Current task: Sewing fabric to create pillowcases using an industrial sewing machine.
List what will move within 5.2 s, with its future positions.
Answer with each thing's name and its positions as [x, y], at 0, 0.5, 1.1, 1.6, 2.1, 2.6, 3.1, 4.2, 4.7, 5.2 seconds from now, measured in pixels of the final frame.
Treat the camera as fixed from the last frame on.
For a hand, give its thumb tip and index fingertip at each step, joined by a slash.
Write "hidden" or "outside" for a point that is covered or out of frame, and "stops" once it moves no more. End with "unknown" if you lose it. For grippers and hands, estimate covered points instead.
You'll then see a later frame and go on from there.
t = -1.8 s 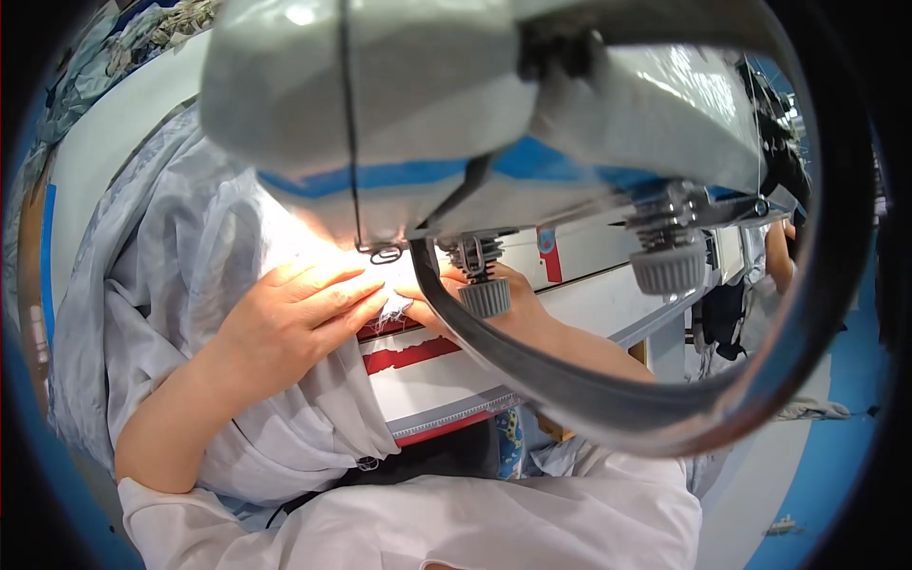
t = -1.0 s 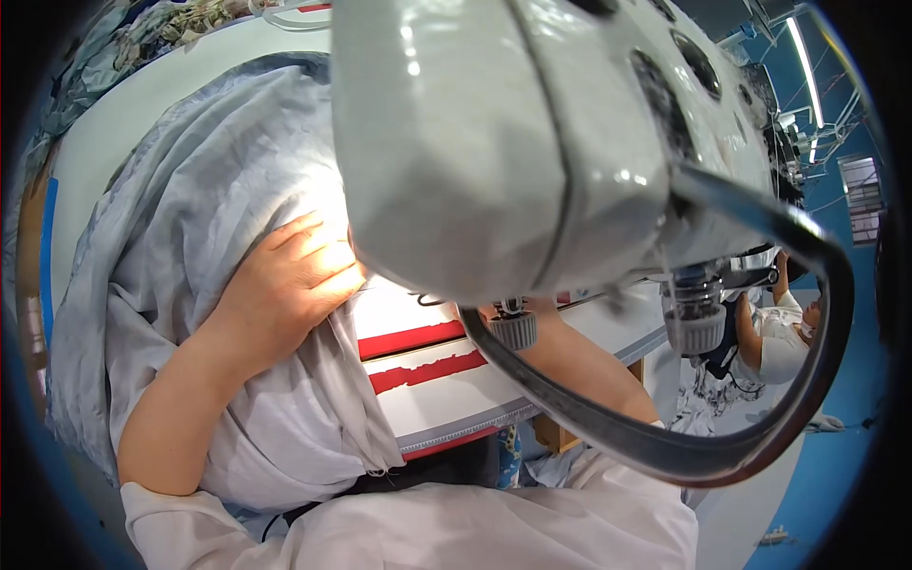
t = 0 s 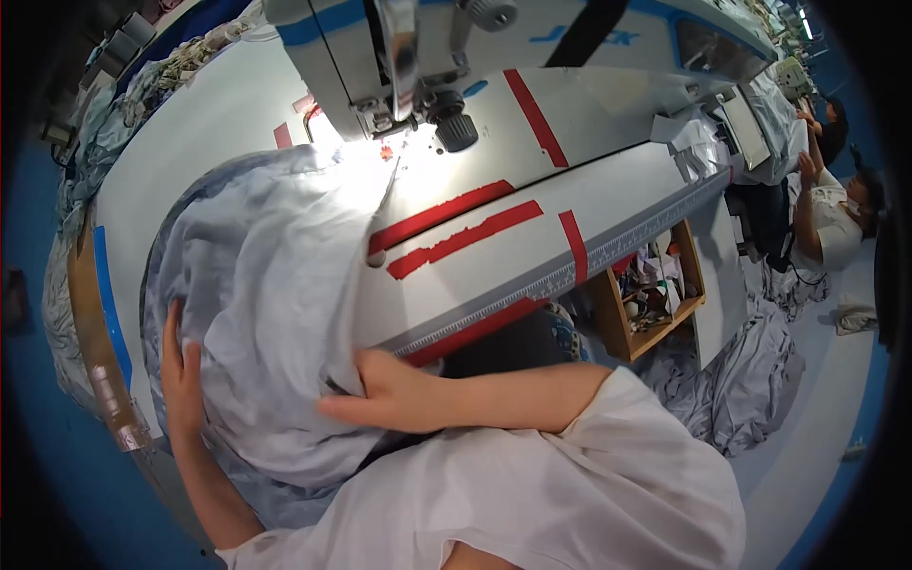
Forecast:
light gray pillowcase fabric: [271, 299] [301, 329] [309, 342] [313, 325] [336, 296] [336, 296] [341, 293] [347, 290] [331, 275] [338, 290]
left hand: [190, 340]/[177, 309] [150, 273]/[133, 252] [379, 428]/[376, 418] [459, 406]/[446, 410] [488, 381]/[497, 334] [381, 214]/[387, 196] [366, 205]/[381, 181] [364, 209]/[381, 182] [353, 203]/[364, 188] [343, 211]/[357, 186]
right hand: [343, 430]/[333, 382] [457, 460]/[450, 438] [471, 444]/[481, 437] [502, 226]/[495, 217] [516, 189]/[514, 185] [510, 160]/[513, 165] [469, 194]/[461, 149] [432, 207]/[425, 200] [445, 112]/[437, 103] [497, 197]/[492, 179]

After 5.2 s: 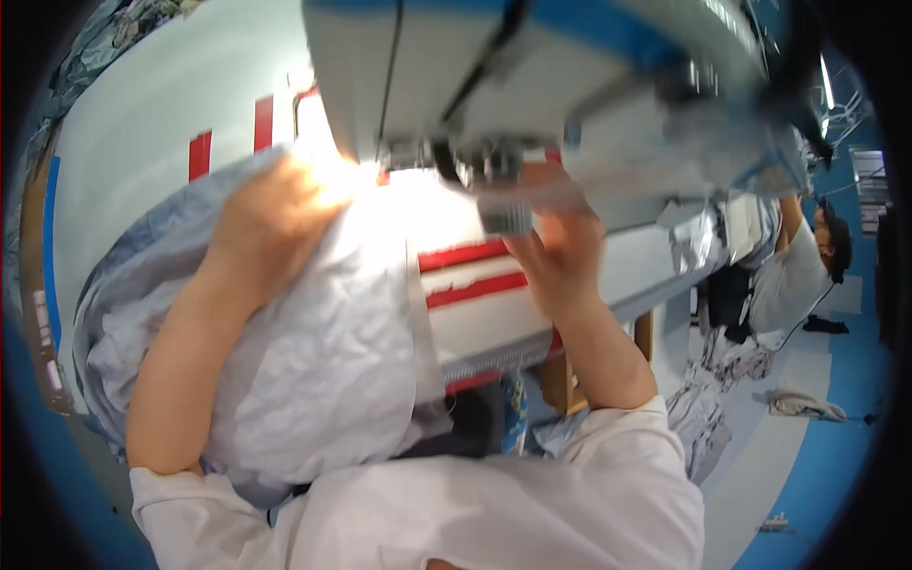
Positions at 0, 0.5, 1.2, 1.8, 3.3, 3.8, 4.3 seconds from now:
light gray pillowcase fabric: [292, 328] [256, 352] [271, 372] [283, 401] [293, 239] [221, 236] [265, 318]
left hand: [312, 222]/[336, 196] [358, 448]/[347, 423] [437, 480]/[412, 485] [364, 494]/[363, 490] [304, 30]/[291, 22] [190, 260]/[116, 179] [189, 106]/[181, 79]
right hand: [493, 251]/[492, 229] [386, 488]/[375, 477] [416, 488]/[419, 484] [417, 489]/[436, 482] [415, 386]/[392, 380] [410, 349]/[377, 346] [345, 493]/[305, 390]

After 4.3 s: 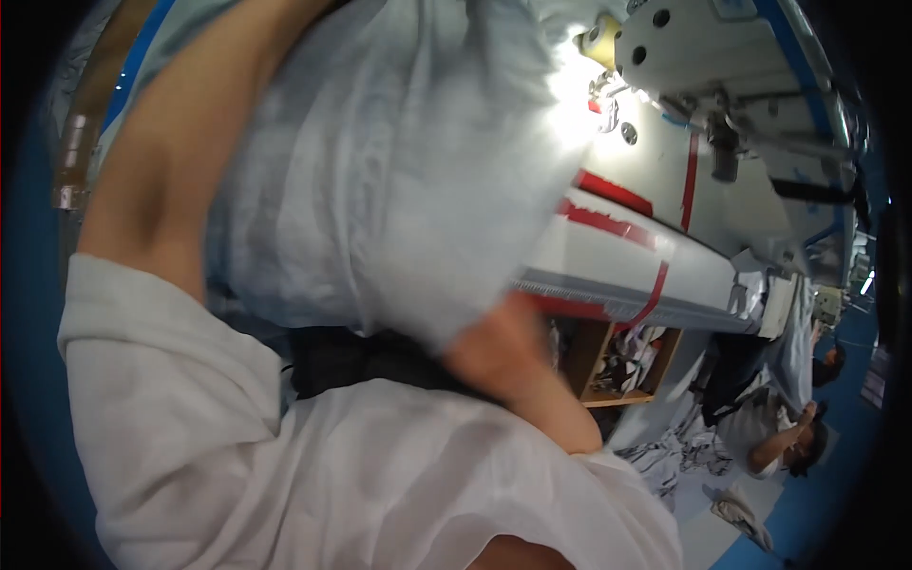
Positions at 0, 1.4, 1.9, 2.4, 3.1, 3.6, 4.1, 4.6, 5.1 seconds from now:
light gray pillowcase fabric: [392, 178] [368, 186] [396, 170] [423, 152] stops
orange pencil: hidden hidden hidden hidden hidden [588, 348] [637, 366] [703, 389] [730, 340]
left hand: outside [266, 8]/outside [438, 292]/[487, 207] [372, 273]/[429, 216] [378, 266]/[411, 214] [373, 259]/[406, 209] [374, 268]/[417, 220] [350, 271]/[405, 214] [394, 279]/[412, 224]
right hand: [448, 375]/[433, 254] [383, 450]/[354, 363] [364, 396]/[379, 394] [616, 367]/[616, 364] [614, 349]/[614, 349] [593, 382]/[592, 378] [592, 355]/[596, 350] [703, 380]/[697, 371] [728, 308]/[721, 311]

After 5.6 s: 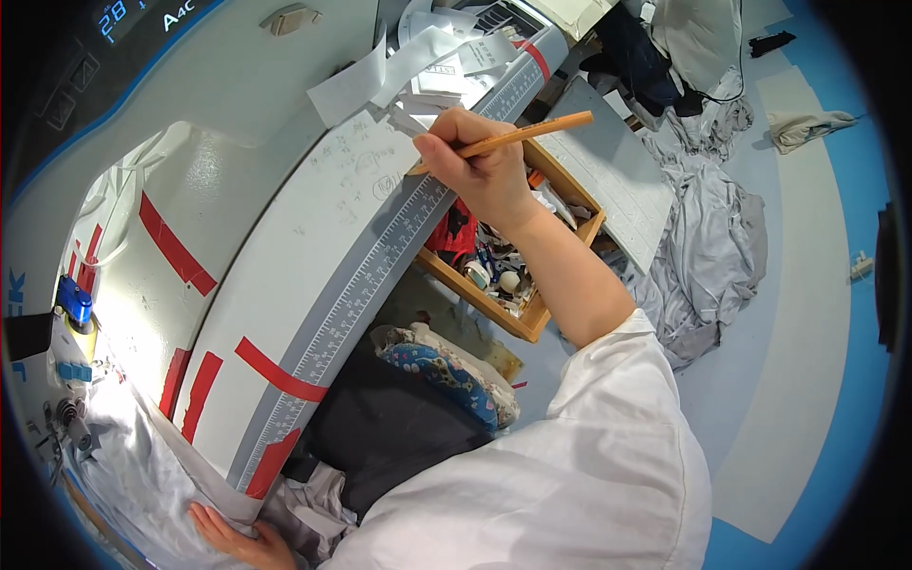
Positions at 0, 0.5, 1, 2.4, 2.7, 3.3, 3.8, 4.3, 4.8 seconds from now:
light gray pillowcase fabric: [150, 484] [150, 484] [186, 501] [152, 446] [147, 431] [125, 465] [151, 511] [182, 501] [198, 514]
orange pencil: [499, 142] [537, 215] hidden hidden hidden hidden hidden hidden hidden
left hand: [242, 519]/[205, 508] [256, 525]/[224, 509] [260, 546]/[255, 541] [78, 313]/[76, 322] [69, 287]/[59, 285] [91, 462]/[48, 424] outside/[163, 557] [151, 501]/[129, 477] [307, 518]/[277, 506]
right hand: [415, 147]/[432, 156] [525, 204]/[500, 203] [433, 353]/[413, 321] [294, 503]/[285, 503] [257, 482]/[245, 484] [209, 431]/[190, 451] [268, 528]/[267, 509] outside/[320, 560] [379, 545]/[381, 536]

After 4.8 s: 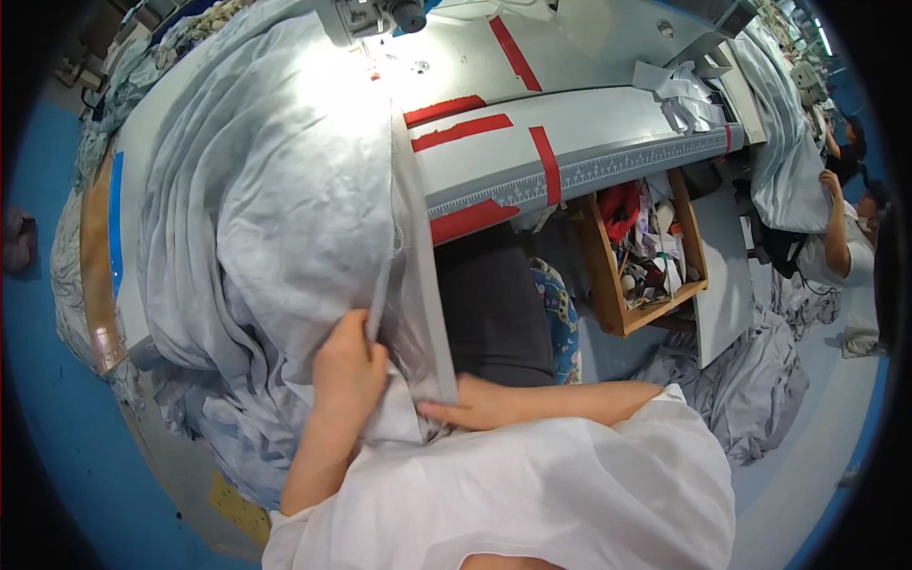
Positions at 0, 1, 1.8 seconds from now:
light gray pillowcase fabric: [292, 235] [309, 206] [307, 137]
left hand: [374, 337]/[356, 305] [346, 155]/[352, 155] [320, 7]/[304, 15]
right hand: [421, 408]/[420, 407] [451, 319]/[437, 314] [417, 223]/[404, 222]

